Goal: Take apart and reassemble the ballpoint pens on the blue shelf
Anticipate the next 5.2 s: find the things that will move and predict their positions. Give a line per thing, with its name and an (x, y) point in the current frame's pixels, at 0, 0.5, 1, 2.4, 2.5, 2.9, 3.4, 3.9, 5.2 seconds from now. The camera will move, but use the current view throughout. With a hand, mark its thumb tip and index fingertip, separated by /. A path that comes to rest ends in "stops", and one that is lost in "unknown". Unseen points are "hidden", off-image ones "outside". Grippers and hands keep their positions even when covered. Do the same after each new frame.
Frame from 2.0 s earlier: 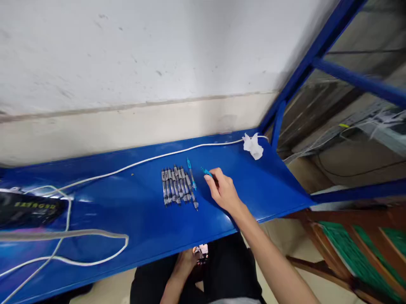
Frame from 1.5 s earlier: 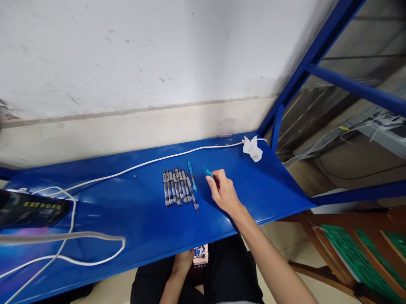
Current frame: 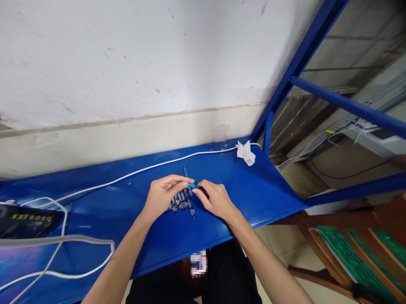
light blue ballpoint pen: (196, 187) (165, 173) (181, 179) (185, 181) (187, 182) (164, 165) (169, 162) (175, 165) (172, 163)
left hand: (190, 182)/(190, 181) (153, 167)/(153, 168) (168, 171)/(168, 172) (187, 181)/(186, 178) (189, 183)/(189, 180) (169, 166)/(166, 162) (172, 162)/(172, 159) (177, 165)/(176, 162) (174, 163)/(172, 158)
right hand: (195, 190)/(197, 191) (198, 185)/(195, 185) (198, 187)/(194, 185) (196, 188)/(195, 188) (195, 189)/(194, 189) (178, 172)/(180, 172) (177, 166)/(174, 165) (178, 168)/(178, 164) (178, 169)/(175, 166)

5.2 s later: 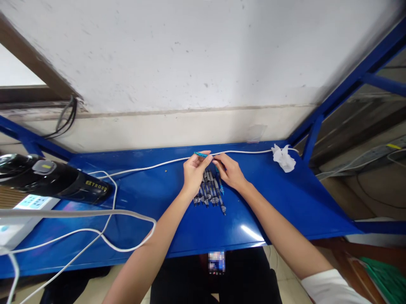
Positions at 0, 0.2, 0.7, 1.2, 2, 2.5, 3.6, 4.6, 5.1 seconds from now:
light blue ballpoint pen: (209, 157) (210, 157) (211, 156) (212, 156) (216, 159) (232, 154) (246, 159) (228, 153) (232, 156)
grey ballpoint pen: (196, 176) (196, 176) (196, 176) (196, 176) (196, 176) (196, 176) (196, 176) (182, 189) (198, 177)
left hand: (213, 157)/(210, 152) (214, 158)/(210, 152) (214, 157)/(210, 151) (214, 158)/(210, 152) (217, 161)/(216, 158) (218, 167)/(220, 158) (194, 172)/(194, 170) (192, 174)/(193, 168) (185, 160)/(186, 155)
right hand: (215, 164)/(211, 161) (215, 163)/(213, 160) (218, 162)/(214, 163) (219, 160)/(217, 161) (226, 149)/(226, 158) (244, 139)/(242, 148) (260, 142)/(256, 155) (226, 158)/(221, 152) (232, 160)/(232, 157)

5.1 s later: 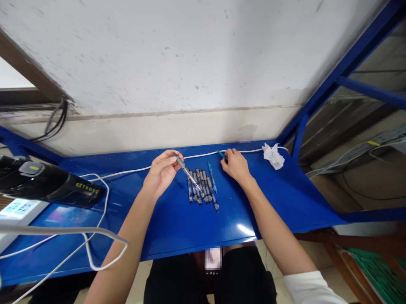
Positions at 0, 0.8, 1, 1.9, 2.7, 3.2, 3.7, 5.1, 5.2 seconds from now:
light blue ballpoint pen: (224, 155) (232, 161) stops
grey ballpoint pen: (187, 173) (196, 163) (195, 163) (198, 163) (199, 164) (199, 162) (199, 162) (194, 161) (192, 159)
left hand: (177, 158)/(177, 154) (194, 163)/(192, 159) (193, 161)/(190, 160) (195, 162)/(194, 162) (194, 160)/(189, 168) (199, 165)/(198, 159) (196, 162)/(194, 165) (187, 155)/(183, 163) (184, 153)/(182, 161)
right hand: (225, 159)/(225, 157) (206, 160)/(204, 161) (201, 167)/(198, 169) (202, 168)/(202, 173) (200, 169)/(202, 168) (202, 166)/(202, 166) (201, 167)/(199, 165) stops

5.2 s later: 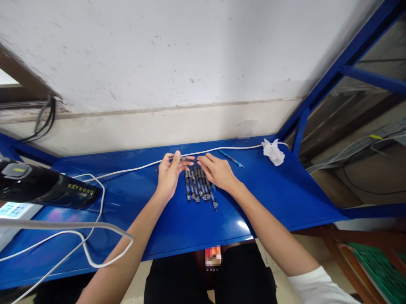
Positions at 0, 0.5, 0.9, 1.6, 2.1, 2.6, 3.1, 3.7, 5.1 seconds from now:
grey ballpoint pen: (185, 158) (177, 157) (188, 159) (195, 163) stops
left hand: (179, 151)/(178, 159) (169, 148)/(171, 155) (183, 153)/(181, 159) (193, 160)/(192, 158) (192, 160)/(192, 157) (193, 160)/(193, 157) (193, 161)/(194, 158) (192, 160)/(192, 157) (188, 158)/(188, 154)

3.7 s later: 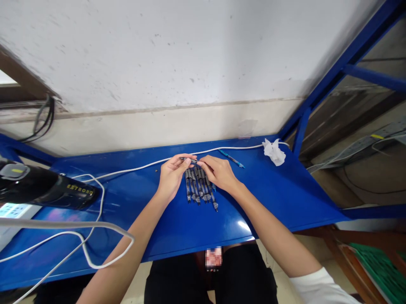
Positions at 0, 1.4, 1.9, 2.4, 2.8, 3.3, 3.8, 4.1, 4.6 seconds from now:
grey ballpoint pen: (195, 161) (195, 161) (198, 158) (202, 157) (211, 152) (234, 159) (235, 157) (238, 140) (234, 155)
left hand: (192, 160)/(192, 157) (188, 158)/(188, 154) (190, 159)/(191, 155) (194, 163)/(195, 159) (195, 162)/(195, 157) (189, 171)/(183, 174) (185, 174)/(186, 170) stops
right hand: (200, 164)/(199, 167) (196, 164)/(199, 167) (203, 155)/(205, 159) (203, 156)/(202, 157) (220, 141)/(220, 146) (246, 141)/(246, 153) (247, 139)/(245, 150) (250, 135)/(242, 141) (234, 165)/(233, 160)

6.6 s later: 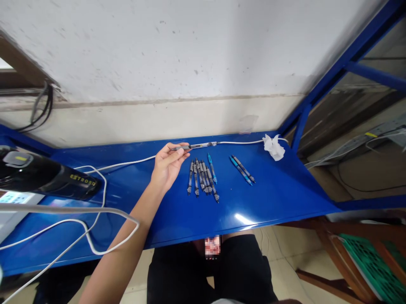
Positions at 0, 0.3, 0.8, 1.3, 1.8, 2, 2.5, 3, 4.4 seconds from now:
grey ballpoint pen: (195, 146) (191, 155) (194, 152) (196, 155) (196, 155) (197, 155) (197, 155) (197, 156) (189, 149)
left hand: (184, 150)/(179, 150) (184, 149)/(180, 146) (191, 150)/(191, 146) (195, 153)/(191, 148) (194, 151)/(189, 156) (195, 152)/(190, 157) (195, 152)/(190, 156) (195, 151)/(194, 155) (186, 146)/(184, 149)

